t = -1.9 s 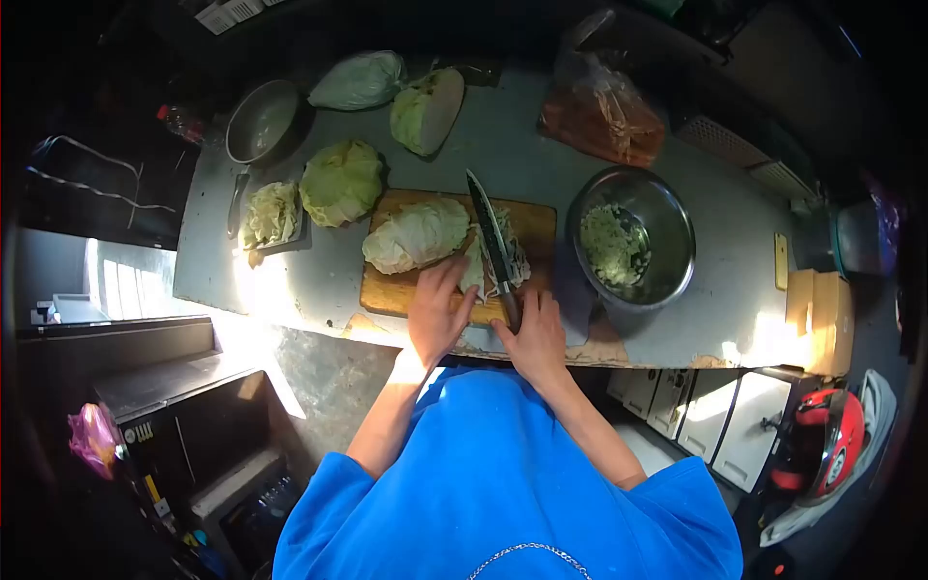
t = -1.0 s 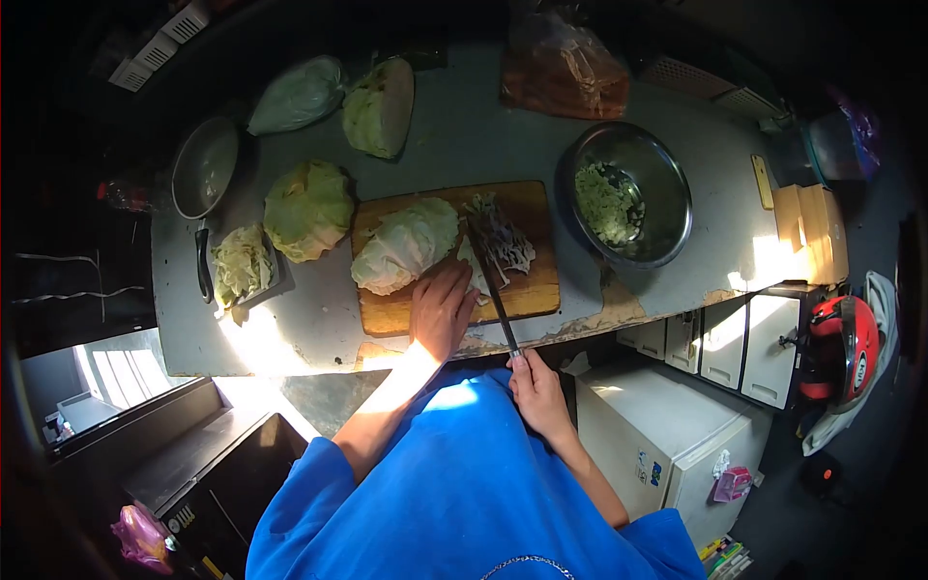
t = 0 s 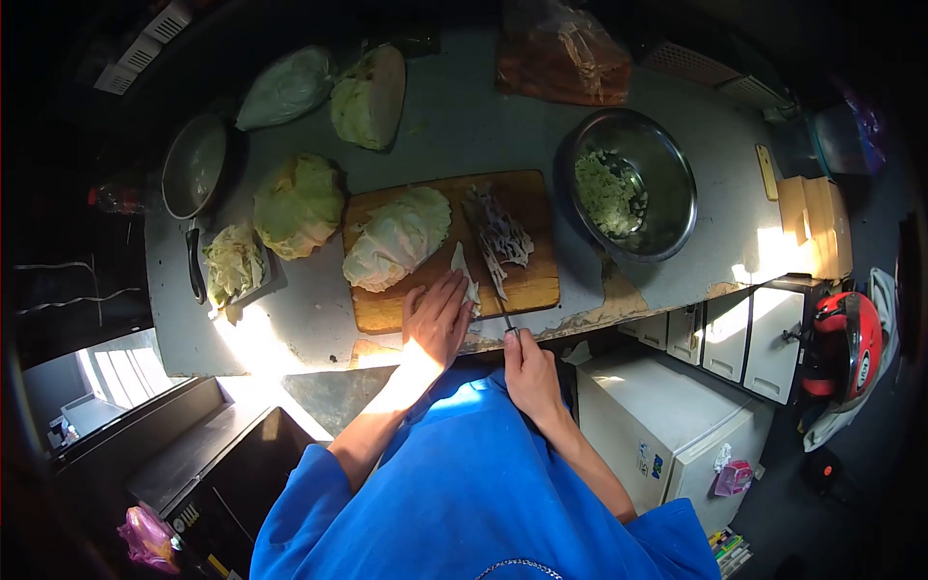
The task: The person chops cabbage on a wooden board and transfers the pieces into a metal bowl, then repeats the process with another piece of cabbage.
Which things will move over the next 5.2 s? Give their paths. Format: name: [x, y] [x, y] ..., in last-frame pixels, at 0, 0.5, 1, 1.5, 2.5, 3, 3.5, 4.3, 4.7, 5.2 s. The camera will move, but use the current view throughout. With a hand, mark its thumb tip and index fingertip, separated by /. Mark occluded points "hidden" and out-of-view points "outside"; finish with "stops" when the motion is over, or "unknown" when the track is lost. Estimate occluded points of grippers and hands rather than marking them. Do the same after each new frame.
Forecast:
kitchen knife with black handle: [493, 283] [489, 294] [486, 303] [495, 270] [485, 301] [476, 283] [489, 301] [482, 302] [483, 298] [493, 279]
left hand: [469, 305]/[466, 279] [470, 287]/[465, 263] [471, 287]/[466, 265] [471, 298]/[468, 278] [471, 283]/[468, 267] [468, 291]/[468, 278] [467, 283]/[462, 268] [483, 318]/[470, 265] [477, 322]/[467, 268] [470, 328]/[465, 277]
right hand: [508, 336]/[514, 345] [509, 355]/[513, 363] [497, 354]/[506, 358] [505, 324]/[506, 335] [498, 351]/[504, 359] [486, 321]/[494, 327] [502, 353]/[504, 354] [490, 354]/[493, 358] [492, 344]/[502, 349] [503, 335]/[505, 341]

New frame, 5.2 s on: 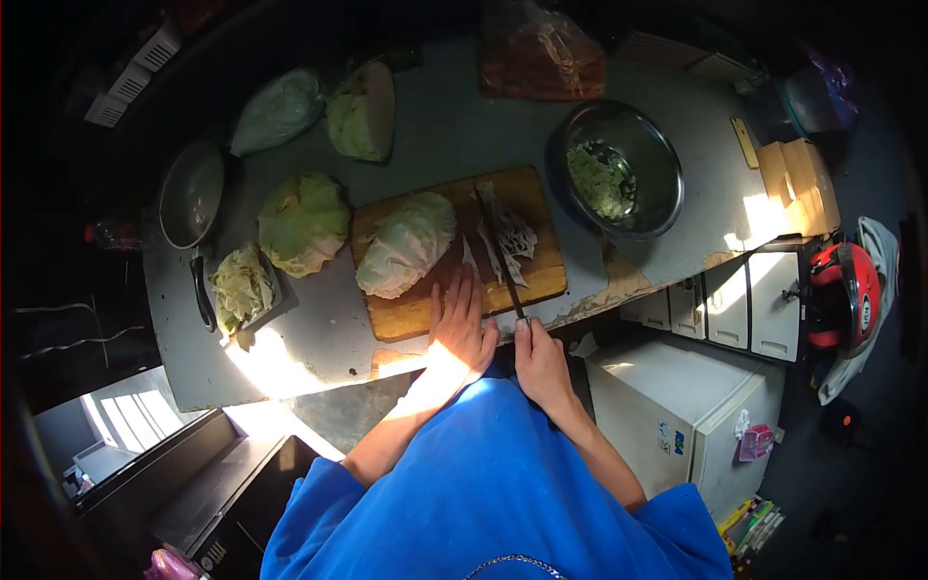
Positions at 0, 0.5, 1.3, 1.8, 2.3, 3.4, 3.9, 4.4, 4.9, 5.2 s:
kitchen knife with black handle: [505, 271] [493, 296] [487, 299] [499, 303] [494, 275] [549, 264] [549, 240] [551, 252] [553, 251] [558, 265]
bunch of sliced cabbage strips: [508, 235] [508, 235] [508, 235] [508, 235] [508, 235] [504, 230] [496, 221] [493, 216] [508, 231] [500, 240]
left hand: [486, 323]/[476, 274] [472, 309]/[471, 267] [482, 311]/[472, 268] [484, 323]/[468, 280] [502, 310]/[482, 289] [531, 264]/[489, 236] [529, 236]/[485, 206] [511, 222]/[491, 188] [519, 259]/[503, 219] [510, 269]/[499, 225]
right hand: [520, 325]/[521, 332] [505, 343]/[508, 352] [501, 345]/[512, 352] [512, 351]/[523, 358] [516, 321]/[523, 329] [578, 305]/[577, 318] [573, 279]/[578, 289] [581, 290]/[581, 302] [578, 289]/[577, 301] [584, 308]/[582, 317]

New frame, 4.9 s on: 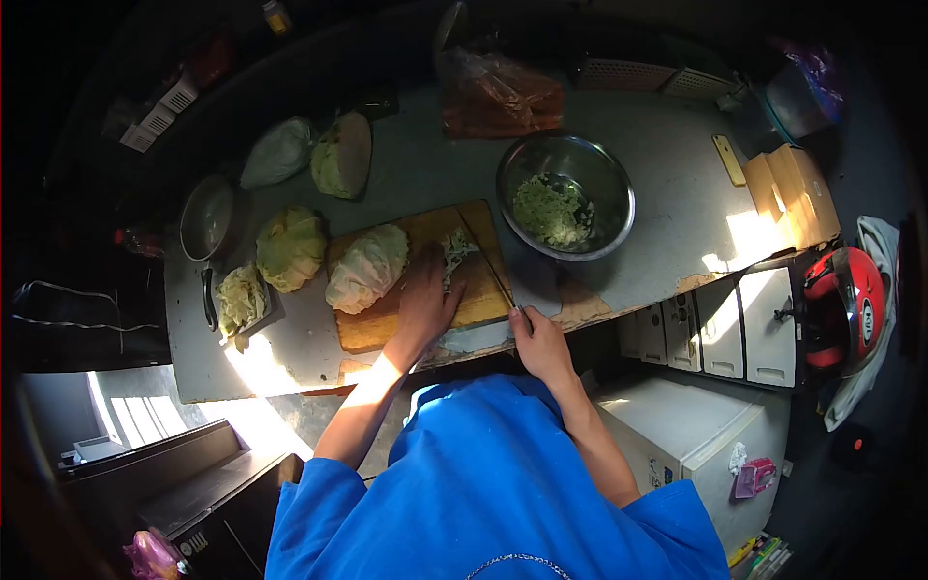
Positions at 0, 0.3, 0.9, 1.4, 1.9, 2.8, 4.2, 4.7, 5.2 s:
kitchen knife with black handle: [493, 274] [498, 287] [493, 285] [480, 292] [473, 277] [465, 277] [462, 287] [465, 283] [458, 286]
bunch of sliced cabbage strips: [451, 257] [444, 264] [448, 265] [438, 269] [437, 273] [432, 276] stops
left hand: [461, 281]/[445, 246] [451, 290]/[442, 251] [471, 277]/[469, 254] [461, 272]/[458, 262] [456, 282]/[453, 273] [449, 281]/[443, 270] [447, 275]/[436, 259] [449, 276]/[439, 263] [442, 277]/[439, 266]
right hand: [514, 309]/[520, 322] [519, 326]/[525, 338] [511, 329]/[514, 342] [499, 339]/[505, 354] [491, 318]/[499, 334] [480, 320]/[490, 333] [477, 330]/[488, 344] stops

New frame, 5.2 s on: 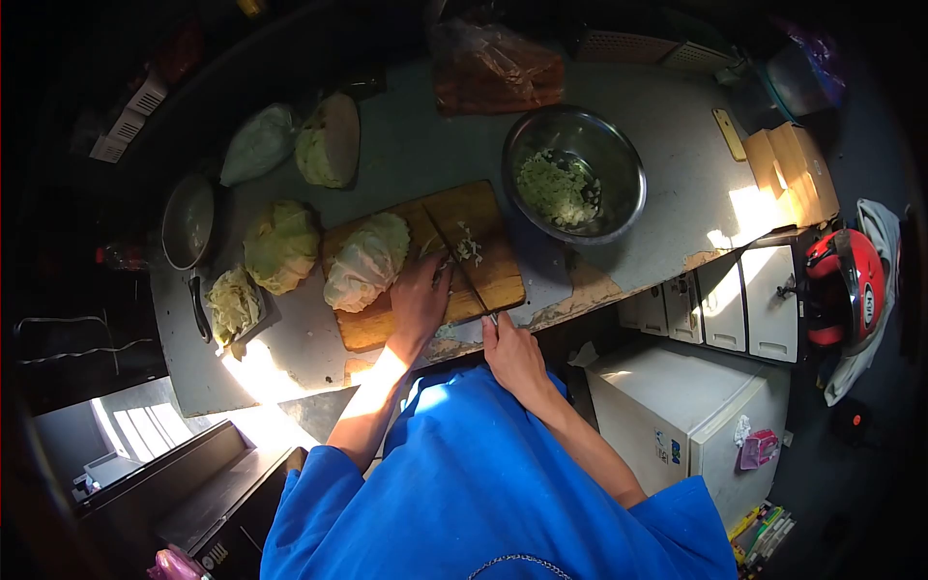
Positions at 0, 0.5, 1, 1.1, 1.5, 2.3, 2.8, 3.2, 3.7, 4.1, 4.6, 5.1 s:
kitchen knife with black handle: [465, 275] [467, 278] [478, 273] [478, 271] [481, 268] [454, 265] [346, 225] [302, 222] [412, 240] [495, 277] [485, 281] [465, 292]
pale bundle of cabbage leaves: [367, 261] [367, 261] [367, 261] [367, 261] [367, 258] [360, 272] [340, 277] [268, 226] stops
left hand: [449, 268]/[445, 256] [443, 282]/[433, 262] [459, 283]/[443, 248] [448, 284]/[430, 248] [385, 281]/[341, 240] [377, 299]/[325, 270] [356, 307]/[304, 277] [277, 250]/[232, 216] [316, 283]/[266, 254] [428, 294]/[407, 247] [433, 281]/[429, 248] [438, 267]/[438, 254]
right hand: [486, 319]/[498, 329] [486, 325]/[496, 338] [497, 322]/[506, 336] [497, 322]/[507, 337] [501, 317]/[510, 330] [480, 310]/[491, 323] [364, 293]/[385, 285] [318, 282]/[339, 273] [419, 292]/[433, 308] [503, 324]/[501, 341] [505, 333]/[504, 344] [483, 341]/[490, 346]

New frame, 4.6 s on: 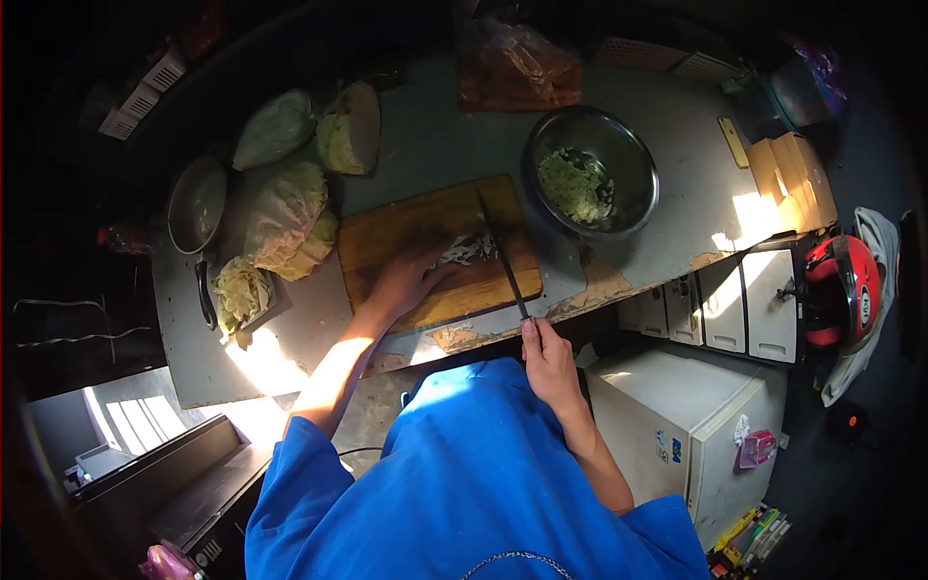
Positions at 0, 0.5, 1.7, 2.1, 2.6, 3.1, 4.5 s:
kitchen knife with black handle: [508, 271] [485, 282] [474, 274] [472, 278] [469, 278] stops
bunch of sliced cabbage strips: [458, 254] [454, 251] [451, 251] [444, 252] stops
left hand: [454, 271]/[450, 238] [459, 257]/[459, 244] [448, 265]/[450, 251] [443, 261]/[442, 246] [437, 263]/[434, 240] [439, 263]/[426, 235] [437, 265]/[439, 254]
right hand: [527, 322]/[524, 334] [503, 331]/[508, 336] [495, 319]/[502, 330] [490, 324]/[498, 341] [488, 322]/[498, 334] [480, 325]/[489, 337] [480, 319]/[493, 329]

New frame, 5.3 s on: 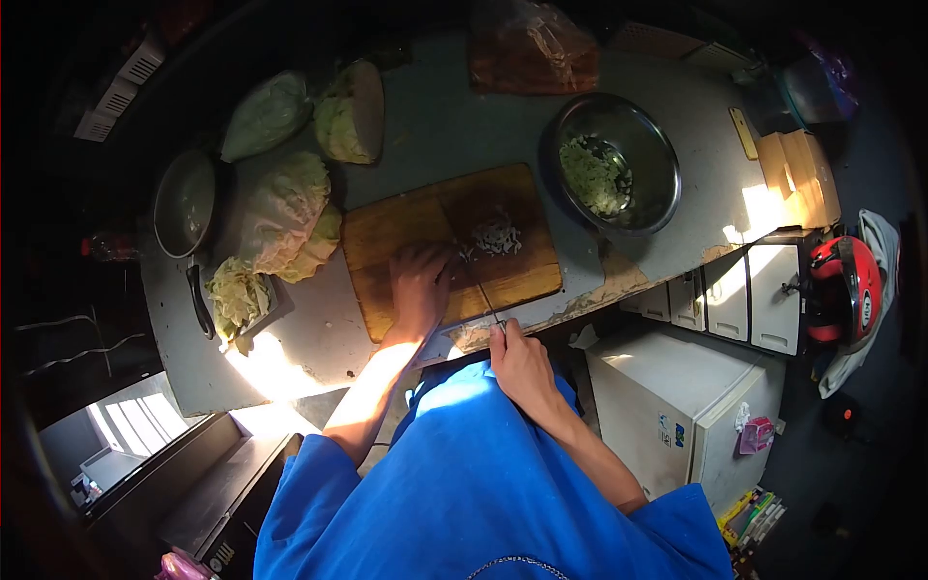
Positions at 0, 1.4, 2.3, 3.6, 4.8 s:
kitchen knife with black handle: [477, 281] [480, 277] [477, 278] [494, 270] [495, 270]
bunch of sliced cabbage strips: [458, 252] [463, 252] [465, 253] [472, 252] [478, 252]
left hand: [451, 263]/[452, 252] [454, 265]/[435, 242] [445, 269]/[445, 252] [455, 275]/[452, 253] [466, 268]/[458, 245]
right hand: [494, 328]/[506, 337] [500, 321]/[511, 330] [496, 323]/[507, 334] [510, 321]/[520, 334] [513, 319]/[520, 332]

